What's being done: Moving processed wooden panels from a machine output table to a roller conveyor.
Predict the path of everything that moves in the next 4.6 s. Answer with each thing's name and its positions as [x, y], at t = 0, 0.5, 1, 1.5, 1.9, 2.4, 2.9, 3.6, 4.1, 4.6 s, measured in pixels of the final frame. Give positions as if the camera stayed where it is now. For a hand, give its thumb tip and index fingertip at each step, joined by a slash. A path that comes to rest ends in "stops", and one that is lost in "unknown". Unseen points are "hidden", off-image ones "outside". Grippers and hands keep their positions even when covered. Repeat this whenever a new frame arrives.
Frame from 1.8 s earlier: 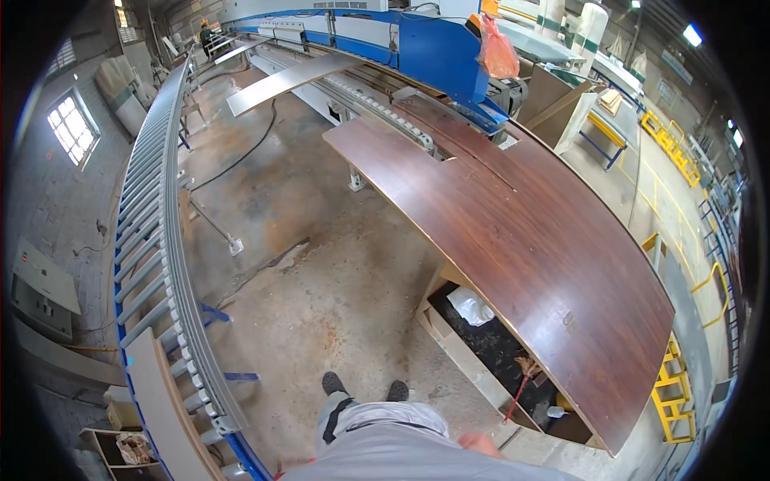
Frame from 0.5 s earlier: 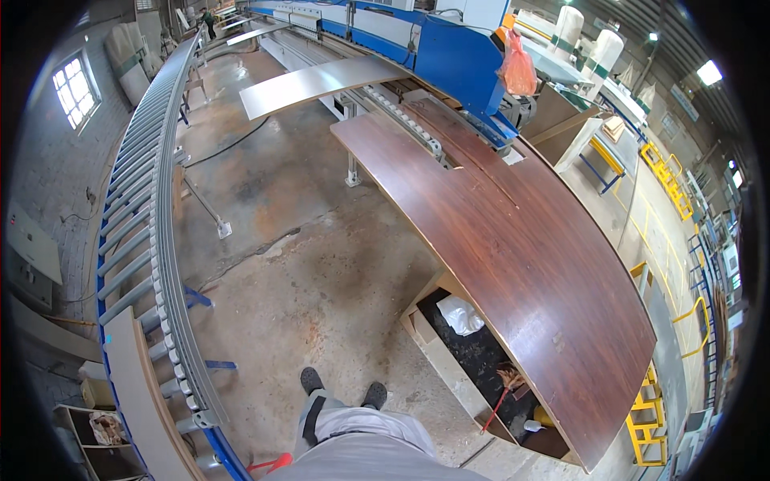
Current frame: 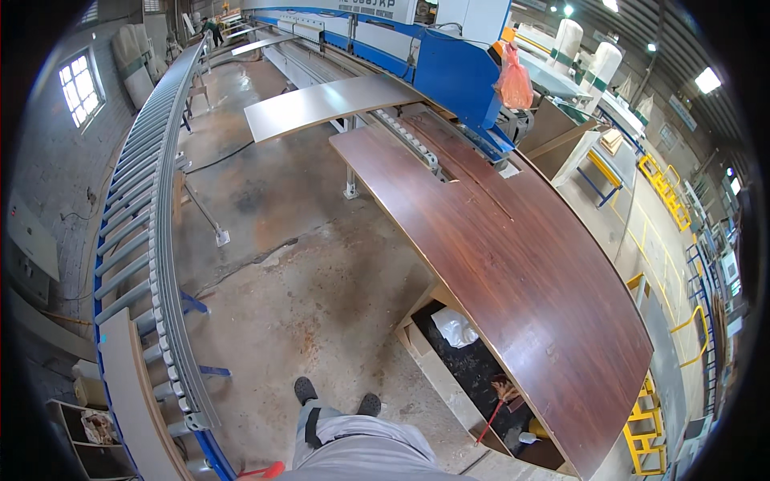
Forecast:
grey wooden panel with blue sticker: [331, 102] [331, 102] [331, 102] [331, 102] [331, 102] [331, 102] [448, 158] [374, 149] [143, 465] hidden
left hand: [286, 462]/[289, 463] [289, 402]/[292, 406] [296, 411]/[298, 414] [280, 405]/[282, 407] [314, 424]/[317, 422] [263, 231]/[273, 239] [289, 245]/[296, 251] [255, 300]/[252, 313] [219, 479]/[223, 479] outside
right hand: [448, 468]/[443, 463] [467, 408]/[467, 404] [439, 428]/[439, 430] [429, 428]/[424, 427] [415, 415]/[412, 411] [409, 344]/[406, 342] [456, 232]/[457, 235] [470, 238]/[456, 236] [381, 293]/[365, 291] [175, 410]/[170, 396]

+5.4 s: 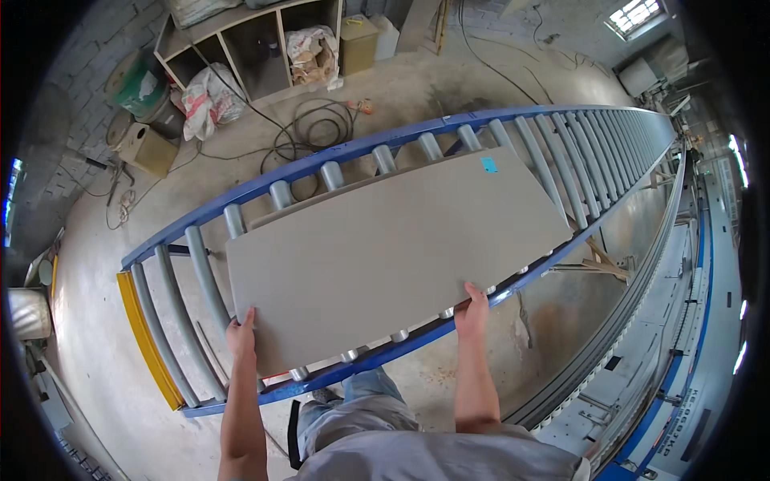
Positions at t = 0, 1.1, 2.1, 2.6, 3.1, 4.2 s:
grey wooden panel with blue sticker: [397, 259] [388, 243] [441, 263] stops
left hand: [250, 309]/[249, 316] [275, 314]/[263, 309] [394, 413]/[396, 393] [424, 437]/[420, 423] [403, 469]/[402, 463] [463, 445]/[460, 439]
right hand: [470, 286]/[474, 274] [420, 317]/[422, 314] outside outside outside outside

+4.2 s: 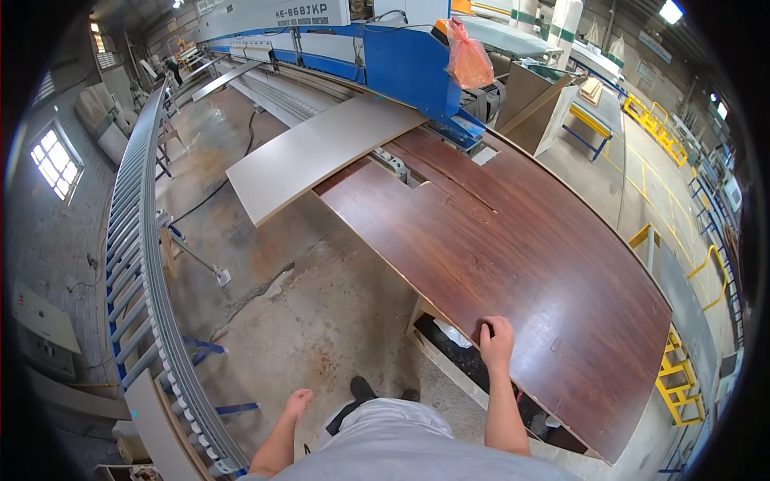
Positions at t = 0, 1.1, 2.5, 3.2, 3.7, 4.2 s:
grey wooden panel with blue sticker: [322, 148] [322, 148] [381, 224] [349, 284] [275, 347] [206, 467]
left hand: [314, 395]/[314, 395] [269, 304]/[278, 305] [285, 289]/[295, 287] [228, 340]/[236, 340] [205, 417]/[214, 423] outside
right hand: [487, 325]/[489, 321] [486, 323]/[487, 321] [344, 321]/[345, 318] [424, 296]/[415, 293] [409, 323]/[393, 316] [270, 402]/[252, 393]

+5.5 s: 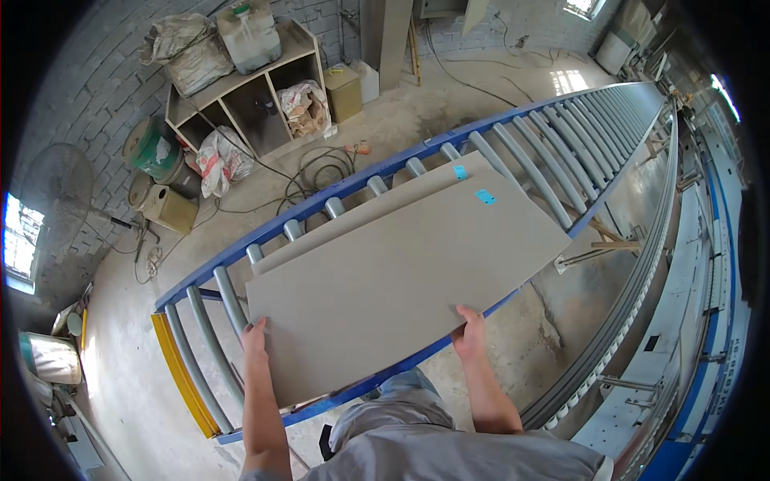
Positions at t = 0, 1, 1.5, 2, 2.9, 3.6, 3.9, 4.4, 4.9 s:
grey wooden panel with blue sticker: [403, 283] [392, 259] [390, 252] [380, 250] [376, 210] stops
grey wooden panel with blue sticker: [706, 324] [706, 324] [706, 324] [706, 324] [706, 324] [706, 324] [706, 324] [706, 324] outside
left hand: [264, 318]/[261, 320] [308, 346]/[288, 331] [320, 351]/[291, 341] [312, 352]/[287, 335] [450, 440]/[458, 426] [494, 437]/[508, 422] [523, 448]/[539, 436] [574, 463]/[570, 448] [585, 462]/[585, 457]
right hand: [460, 309]/[465, 296] [446, 300]/[446, 305] [442, 285]/[447, 281] [423, 307]/[427, 307] outside outside outside stops

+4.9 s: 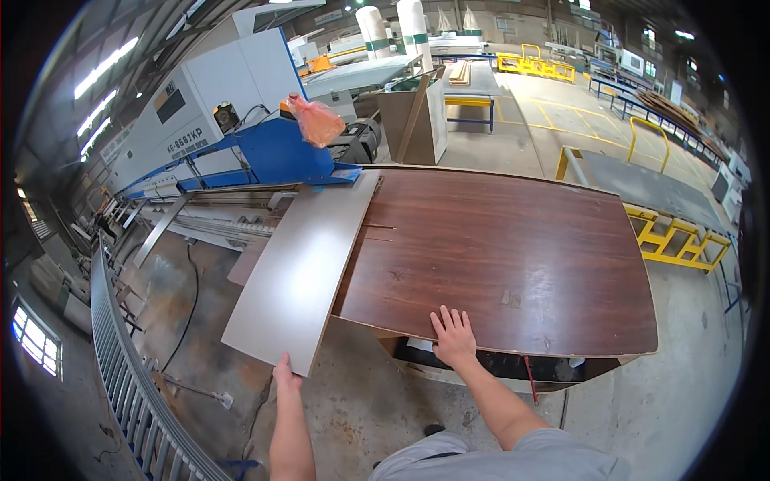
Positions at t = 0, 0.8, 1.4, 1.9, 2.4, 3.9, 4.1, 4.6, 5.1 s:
grey wooden panel with blue sticker: [301, 265] [327, 345] [310, 397] [299, 452] outside hidden hidden hidden hidden
left hand: [284, 351]/[286, 348] [327, 464]/[318, 456] [268, 474]/[284, 480] outside outside unknown
right hand: [437, 343]/[435, 313] [390, 344]/[382, 346] [416, 377]/[405, 377] [421, 368]/[405, 367] [306, 473]/[294, 470] outside outside outside outside

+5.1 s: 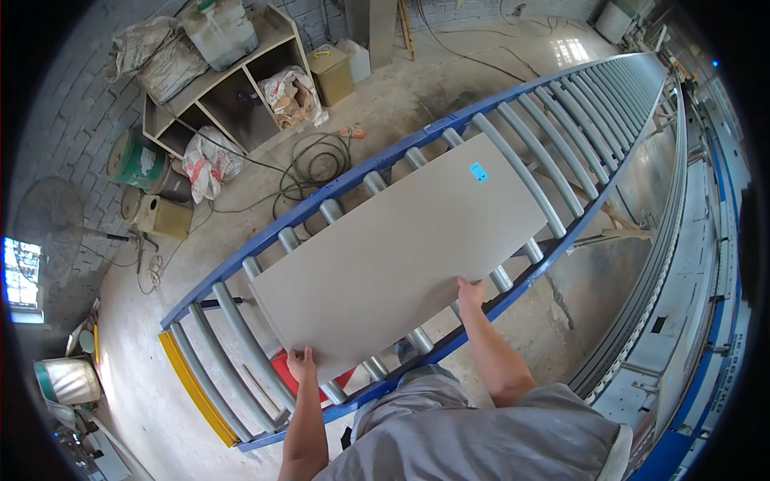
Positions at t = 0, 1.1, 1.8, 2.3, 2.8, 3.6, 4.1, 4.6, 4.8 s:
grey wooden panel with blue sticker: [395, 255] [377, 220] [382, 211] stops
narrower grey wooden panel with blue sticker: [706, 300] [706, 300] [706, 300] [706, 300] [607, 473] [593, 477] [577, 470] [480, 436] [439, 399]
left hand: [309, 348]/[300, 350] [309, 351]/[302, 338] [522, 453]/[533, 445] [604, 433]/[595, 424] [591, 452]/[592, 445] [575, 461]/[575, 452] [491, 474]/[474, 470] [305, 456]/[308, 450] [284, 432]/[285, 431]
right hand: [461, 278]/[474, 274] [455, 452]/[456, 438] outside outside outside outside outside [550, 453]/[558, 434] [509, 426]/[519, 403]

